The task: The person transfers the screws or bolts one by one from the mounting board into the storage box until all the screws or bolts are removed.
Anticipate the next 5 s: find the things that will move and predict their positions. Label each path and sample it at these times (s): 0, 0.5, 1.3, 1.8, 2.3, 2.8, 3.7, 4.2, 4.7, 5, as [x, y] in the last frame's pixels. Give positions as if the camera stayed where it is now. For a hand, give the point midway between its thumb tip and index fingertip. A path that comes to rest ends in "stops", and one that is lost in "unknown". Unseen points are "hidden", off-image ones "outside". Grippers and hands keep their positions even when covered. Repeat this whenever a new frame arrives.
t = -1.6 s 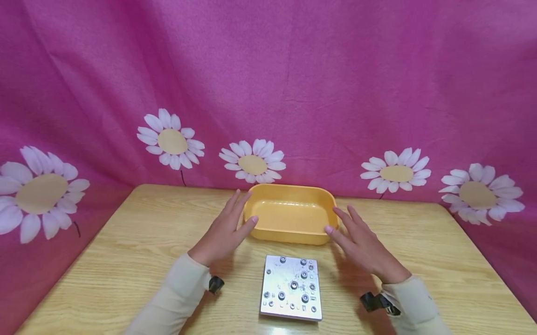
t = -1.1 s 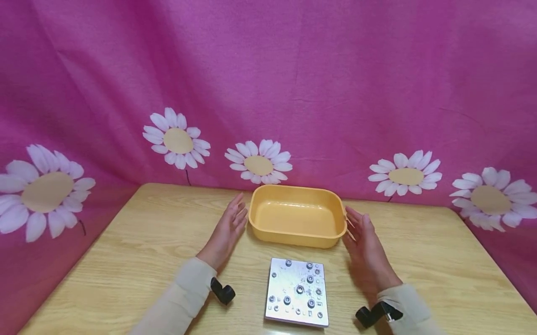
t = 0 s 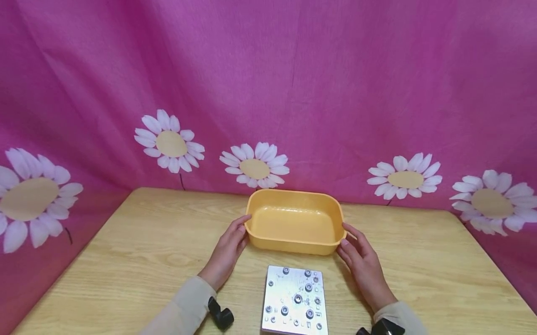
yellow plastic storage box: [295, 221] [294, 225] [292, 230] stops
right hand: [342, 227] [343, 229] [343, 235] [344, 238] [343, 237] [334, 238] [316, 277] stops

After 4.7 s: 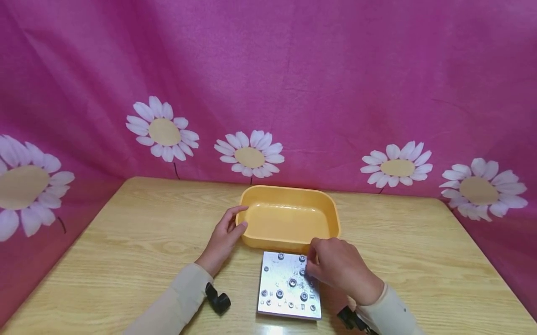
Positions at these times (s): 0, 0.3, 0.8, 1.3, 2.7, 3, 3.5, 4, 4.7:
right hand: [309, 261] [310, 260] [310, 260] [309, 259] [310, 221] [308, 218] [308, 217] [308, 216] [310, 212]

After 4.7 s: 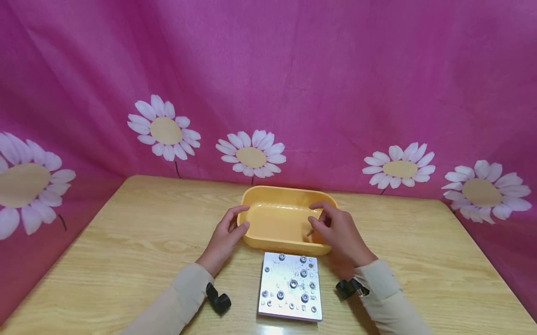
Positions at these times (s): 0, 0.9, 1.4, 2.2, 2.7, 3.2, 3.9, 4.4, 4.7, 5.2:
right hand: [311, 212] [311, 243] [313, 265] [312, 281] stops

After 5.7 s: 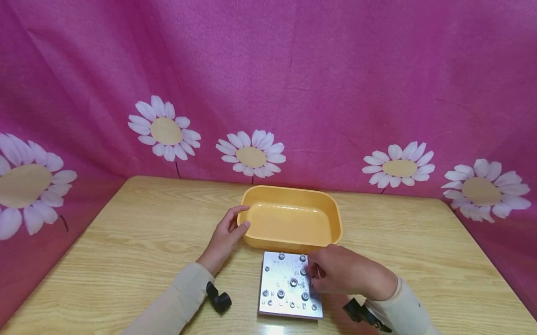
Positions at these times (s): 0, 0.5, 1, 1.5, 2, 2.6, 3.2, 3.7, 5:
small metal bolt: [312, 281] [311, 279] [308, 273] [305, 238] [303, 223] [300, 223] [303, 225] [304, 228] hidden
right hand: [312, 276] [311, 270] [310, 259] [311, 235] [310, 222] [307, 221] [307, 222] [306, 224] [307, 215]

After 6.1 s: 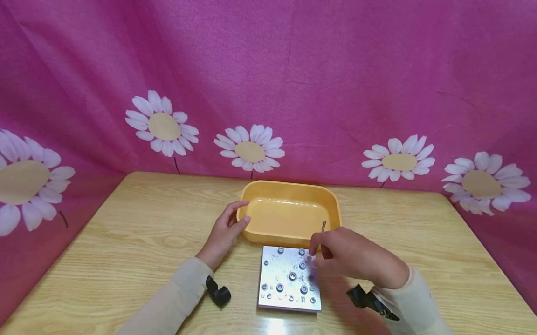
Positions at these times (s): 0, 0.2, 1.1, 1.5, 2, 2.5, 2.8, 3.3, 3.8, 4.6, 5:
right hand: [313, 257] [313, 275] [313, 295] [312, 297] [312, 296] [312, 296] [313, 294] [313, 292] [312, 290] [312, 287] [310, 284]

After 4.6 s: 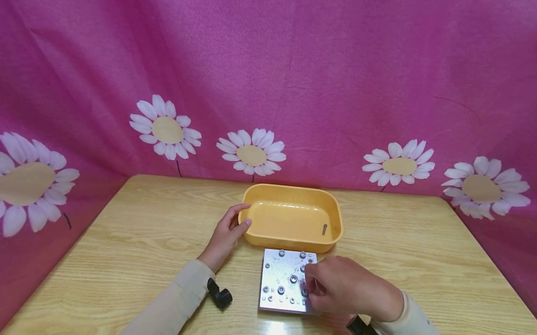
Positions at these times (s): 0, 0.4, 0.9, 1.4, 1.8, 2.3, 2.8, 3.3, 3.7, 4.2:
small metal bolt: [312, 299] [311, 296] [305, 291] [297, 263] [299, 242] [301, 220] [302, 215] [302, 221] [298, 225] [303, 228]
right hand: [313, 290] [312, 287] [310, 276] [305, 254] [306, 239] [310, 219] [308, 215] [305, 219] stops

